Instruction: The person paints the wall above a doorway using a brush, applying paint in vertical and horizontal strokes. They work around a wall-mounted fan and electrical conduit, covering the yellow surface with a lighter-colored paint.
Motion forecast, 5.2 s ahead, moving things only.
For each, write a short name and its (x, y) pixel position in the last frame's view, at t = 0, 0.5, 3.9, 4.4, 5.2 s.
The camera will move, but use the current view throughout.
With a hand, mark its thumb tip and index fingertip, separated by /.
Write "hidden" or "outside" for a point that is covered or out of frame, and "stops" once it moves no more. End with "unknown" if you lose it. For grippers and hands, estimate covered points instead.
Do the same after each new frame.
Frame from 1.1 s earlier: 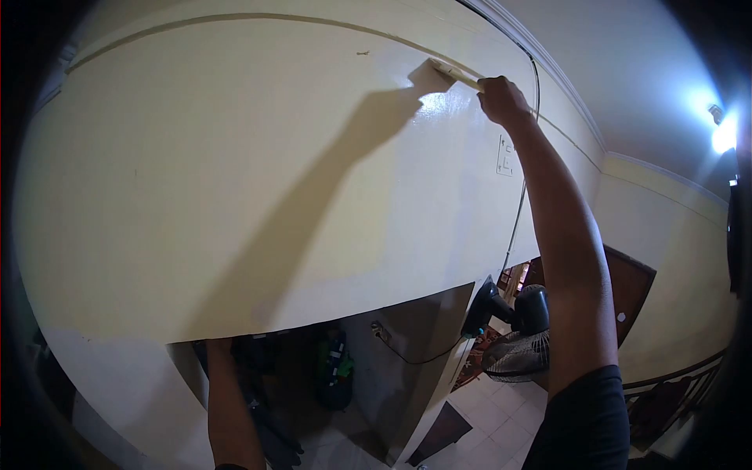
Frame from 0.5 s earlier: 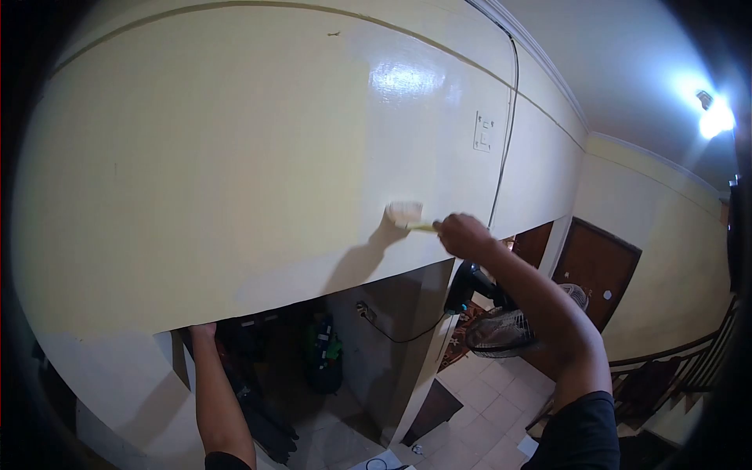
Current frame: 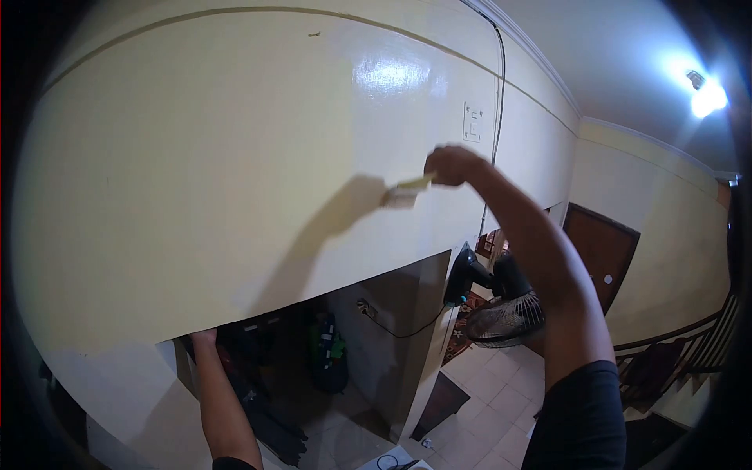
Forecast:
paintbrush with yellow handle: (407, 189) (432, 53) (366, 215) (384, 47) (383, 275)
right hand: (436, 179)/(433, 176) (459, 75)/(458, 67) (394, 196)/(391, 196) (424, 58)/(424, 59) (415, 286)/(415, 287)

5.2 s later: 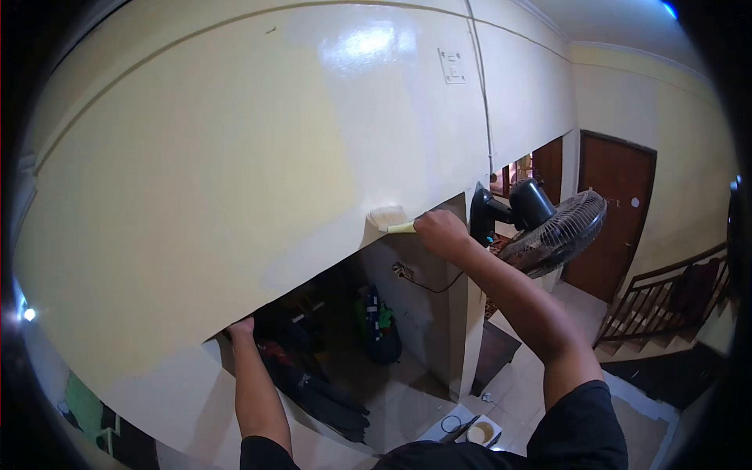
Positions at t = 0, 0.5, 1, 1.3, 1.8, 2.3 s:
paintbrush with yellow handle: (394, 224) (406, 115) (396, 66) (415, 159) (449, 332) (504, 464)
right hand: (427, 228)/(428, 230) (428, 102)/(424, 98) (424, 78)/(422, 75) (443, 171)/(442, 169) (463, 348)/(468, 344) outside

